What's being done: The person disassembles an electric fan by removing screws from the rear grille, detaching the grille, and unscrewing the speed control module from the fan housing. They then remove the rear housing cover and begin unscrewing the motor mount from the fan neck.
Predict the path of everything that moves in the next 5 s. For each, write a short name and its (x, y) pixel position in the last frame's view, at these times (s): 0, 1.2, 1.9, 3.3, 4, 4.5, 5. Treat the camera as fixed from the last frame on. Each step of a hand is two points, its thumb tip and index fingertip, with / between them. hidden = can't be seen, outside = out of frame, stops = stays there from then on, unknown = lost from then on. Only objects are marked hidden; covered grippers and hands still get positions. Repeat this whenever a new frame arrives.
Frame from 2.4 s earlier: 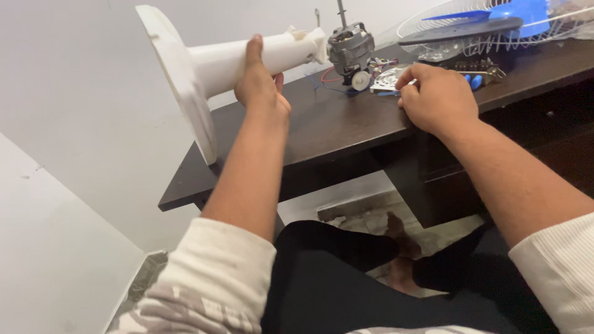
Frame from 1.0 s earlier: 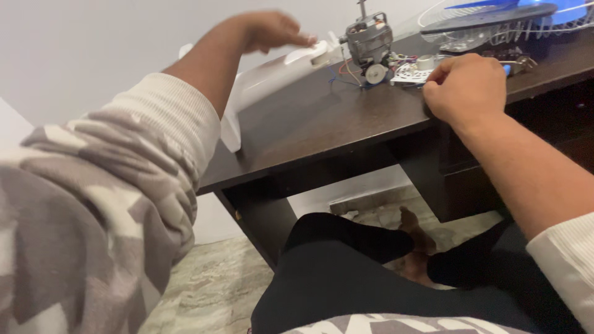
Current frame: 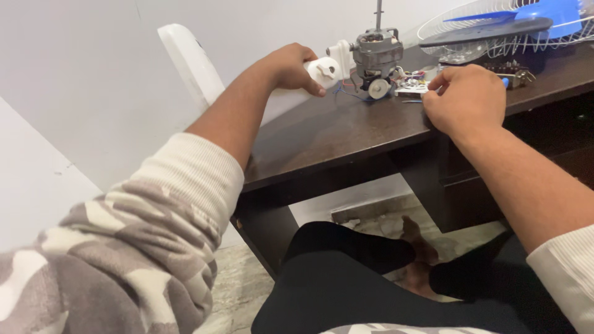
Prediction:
white fan stand with attached motor: (283, 98) (283, 107) (286, 106) (286, 108) (286, 105) (288, 106) (287, 112)
white plastic wing knob: (325, 71) hidden hidden (331, 86) (330, 84) (328, 90) (333, 100)
left hand: (320, 97)/(316, 68) (317, 103)/(332, 83) (321, 96)/(332, 88) (322, 99)/(332, 88) (320, 100)/(335, 88) (316, 88)/(334, 85) (313, 101)/(331, 96)
right hand: (430, 96)/(434, 91) (331, 70)/(331, 97) (331, 65)/(331, 98) (326, 73)/(336, 88) (326, 81)/(337, 90) (330, 92)/(339, 97) (345, 101)/(350, 104)

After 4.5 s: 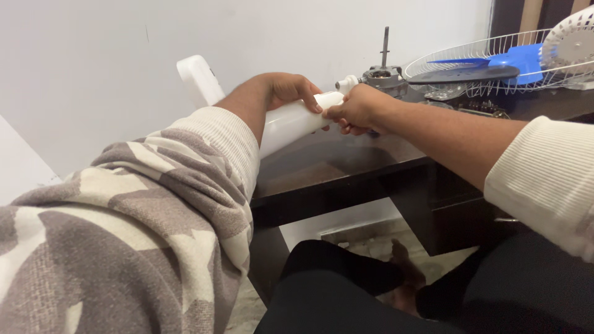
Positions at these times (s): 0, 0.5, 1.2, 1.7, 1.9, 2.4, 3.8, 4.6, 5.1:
white plastic wing knob: (327, 113) (331, 123) (326, 130) (332, 134) (327, 131) (331, 134) (329, 130) stops
left hand: (316, 111)/(332, 109) (313, 123)/(328, 120) (313, 128)/(329, 123) (313, 129)/(327, 126) (314, 129)/(329, 126) (315, 128)/(327, 128) (321, 118)/(325, 119) (320, 118)/(326, 118) (319, 117)/(326, 113)
right hand: (328, 115)/(336, 120) (341, 124)/(346, 127) (328, 131)/(332, 128) (346, 103)/(346, 127) (329, 127)/(341, 132) (351, 104)/(343, 117) (337, 121)/(339, 115) (347, 121)/(357, 104) (334, 139)/(324, 145)

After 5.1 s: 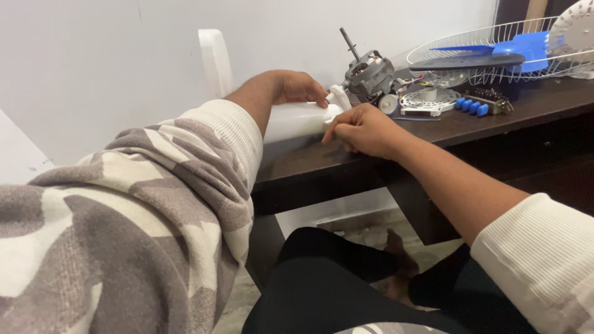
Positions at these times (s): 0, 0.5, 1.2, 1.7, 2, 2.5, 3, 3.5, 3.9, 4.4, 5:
right hand: (340, 130)/(330, 136) (345, 121)/(345, 118) (344, 121)/(342, 121) (350, 118)/(349, 116) (348, 128)/(345, 138) (347, 122)/(341, 135) (351, 112)/(347, 118) (347, 123)/(338, 129) (352, 115)/(349, 113) (348, 123)/(339, 124) (352, 119)/(354, 93)

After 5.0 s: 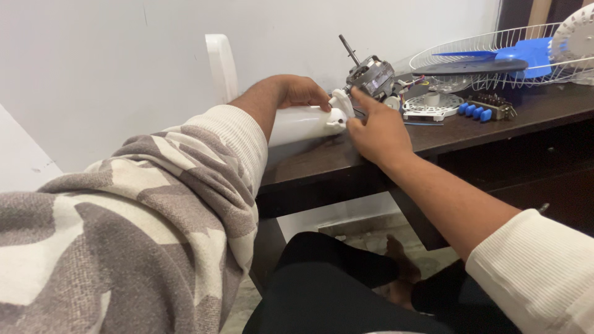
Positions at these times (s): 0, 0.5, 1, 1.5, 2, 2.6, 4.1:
white plastic wing knob: (335, 122) (337, 128) (341, 128) (335, 137) (348, 132) hidden (503, 54)
right hand: (355, 122)/(358, 97) (347, 130)/(344, 133) (352, 129)/(355, 100) (342, 143)/(330, 142) (344, 139)/(356, 127) (354, 137)/(364, 129) (494, 61)/(511, 52)

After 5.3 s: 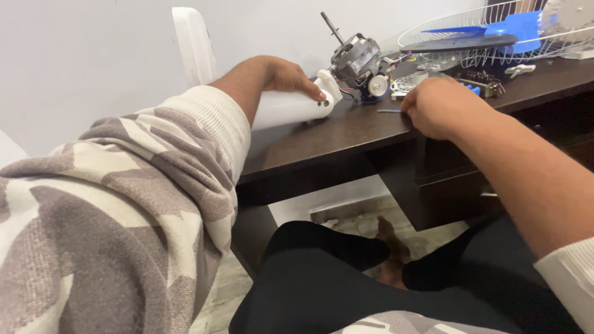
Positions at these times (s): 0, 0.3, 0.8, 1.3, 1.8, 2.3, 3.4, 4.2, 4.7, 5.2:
white fan stand with attached motor: (278, 109) (276, 109) (273, 107) (262, 112) (267, 113) (265, 111) (267, 114) stops
thin blue screwdriver: (397, 111) (390, 124) (380, 131) (323, 102) (314, 109) stops
left hand: (322, 103)/(310, 92) (323, 100)/(308, 94) (320, 96)/(305, 91) (306, 97)/(292, 104) (306, 99)/(293, 103) (306, 99)/(294, 105) (309, 102)/(297, 104) stops
right hand: (412, 111)/(403, 112) (399, 142)/(399, 124) (391, 140)/(391, 128) (324, 105)/(329, 113) (318, 106)/(318, 116) (316, 104)/(316, 113) (315, 113)/(320, 112) (316, 106)/(319, 101) (319, 105)/(327, 106) (317, 97)/(324, 104)

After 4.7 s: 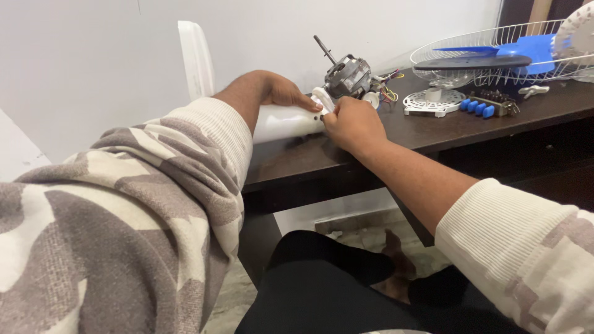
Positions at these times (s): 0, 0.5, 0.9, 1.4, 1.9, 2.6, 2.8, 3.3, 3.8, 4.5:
right hand: (331, 116)/(339, 117) (329, 109)/(336, 115) (329, 120)/(332, 117) (339, 103)/(341, 111) (330, 117)/(337, 119) (330, 120)/(331, 114) (329, 119)/(332, 115) (328, 121)/(329, 116) (333, 117)/(339, 120) (325, 110)/(334, 118)

